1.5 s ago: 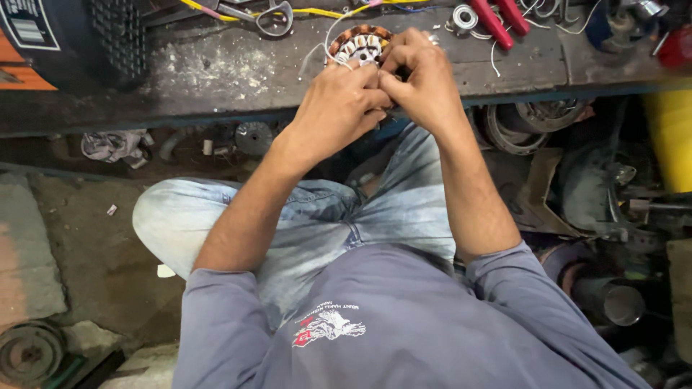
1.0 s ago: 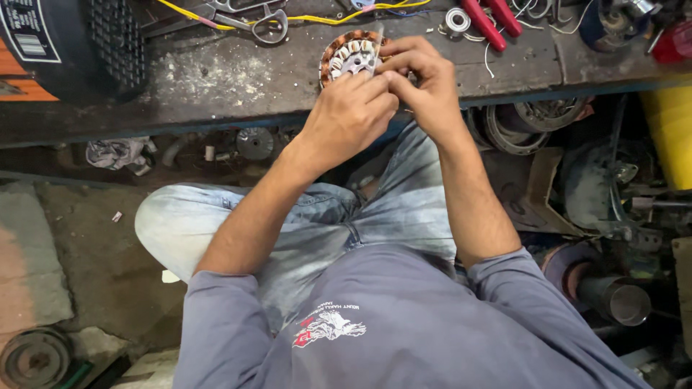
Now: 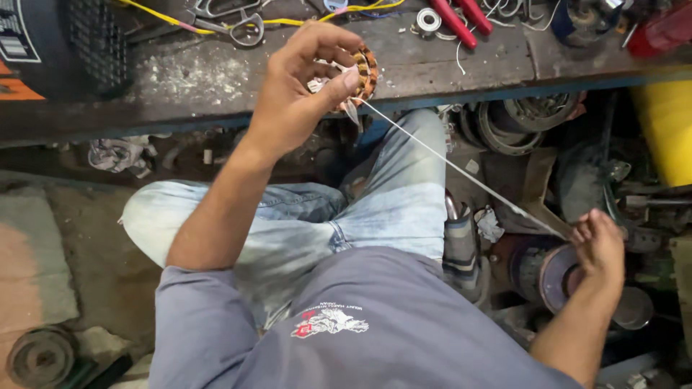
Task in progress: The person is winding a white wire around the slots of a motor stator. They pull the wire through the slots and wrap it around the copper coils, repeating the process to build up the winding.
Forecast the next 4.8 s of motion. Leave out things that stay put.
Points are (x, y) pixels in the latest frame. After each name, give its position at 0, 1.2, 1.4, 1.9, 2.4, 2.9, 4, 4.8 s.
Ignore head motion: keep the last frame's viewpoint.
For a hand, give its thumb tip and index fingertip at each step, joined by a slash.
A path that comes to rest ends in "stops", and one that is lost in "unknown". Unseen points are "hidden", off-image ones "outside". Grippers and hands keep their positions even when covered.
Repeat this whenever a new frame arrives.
white winding wire: (465, 173) (362, 196) (375, 177) (381, 154) (388, 139) (375, 145) (410, 149) (389, 174)
round motor stator with copper coils: (339, 76) (337, 97) (337, 97) (337, 97) (324, 86) (329, 85) (330, 92) (330, 92)
left hand: (355, 77)/(352, 45) (350, 176)/(358, 193) (376, 185)/(375, 202) (370, 183)/(349, 175) (349, 126)/(341, 97) (353, 129)/(342, 99) (329, 155)/(341, 152) (353, 157)/(359, 134)
right hand: (593, 203)/(583, 216) (520, 108)/(499, 124) (424, 144)/(410, 152) (391, 155)/(384, 164) (405, 152)/(393, 165) (399, 124)/(401, 151) (505, 156)/(502, 157) (448, 156)/(442, 157)

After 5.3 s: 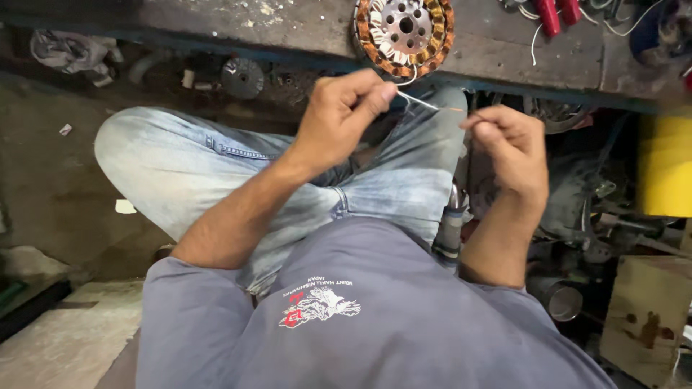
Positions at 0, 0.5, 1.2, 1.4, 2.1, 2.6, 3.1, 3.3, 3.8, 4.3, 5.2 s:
white winding wire: (413, 98) (363, 49) (316, 29) (315, 38) (318, 37) (321, 42) (332, 45) (344, 58) (327, 98) (322, 95) (447, 144)
round motor stator with copper coils: (404, 30) (404, 30) (407, 20) (407, 20) (409, 20) (406, 19) (408, 17) (406, 16) (409, 14) (408, 21) (407, 32)
left hand: (392, 91)/(381, 109) (324, 38)/(325, 49) (302, 5)/(300, 17) (304, 7)/(300, 21) (306, 7)/(305, 21) (316, 6)/(310, 24) (327, 13)/(315, 24) (335, 23)/(328, 31) (315, 132)/(300, 123) (223, 140)/(226, 149) (423, 25)/(424, 1)
right hand: (478, 126)/(467, 124) (511, 68)/(504, 61) (434, 1)/(434, 1) (428, 6)/(433, 4) (420, 17)/(422, 4) (414, 6)/(421, 13) (422, 40)/(423, 30) (430, 42)/(432, 22) (425, 66)/(434, 66) (508, 142)/(502, 147) (520, 219)/(520, 221)

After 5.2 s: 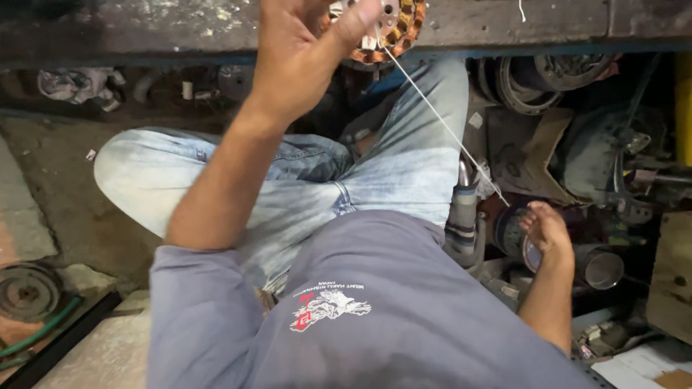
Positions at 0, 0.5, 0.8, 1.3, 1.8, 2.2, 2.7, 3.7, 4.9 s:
white winding wire: (443, 124) (405, 73) (413, 93) (451, 110) (482, 104) (467, 134) (419, 129) (451, 73) (353, 54)
left hand: (372, 11)/outside (365, 20)/outside (354, 15)/(347, 2) (382, 64)/(392, 42) (380, 72)/(372, 40) (379, 70)/(372, 38) (379, 73)/(371, 29) (341, 28)/(357, 46) outside
right hand: (527, 195)/(527, 197) (416, 131)/(424, 92) (431, 152)/(420, 176) (486, 140)/(468, 156) (552, 139)/(537, 175) (595, 232)/(573, 236) (480, 195)/(480, 219) (589, 140)/(574, 152) (588, 53)/(586, 45)

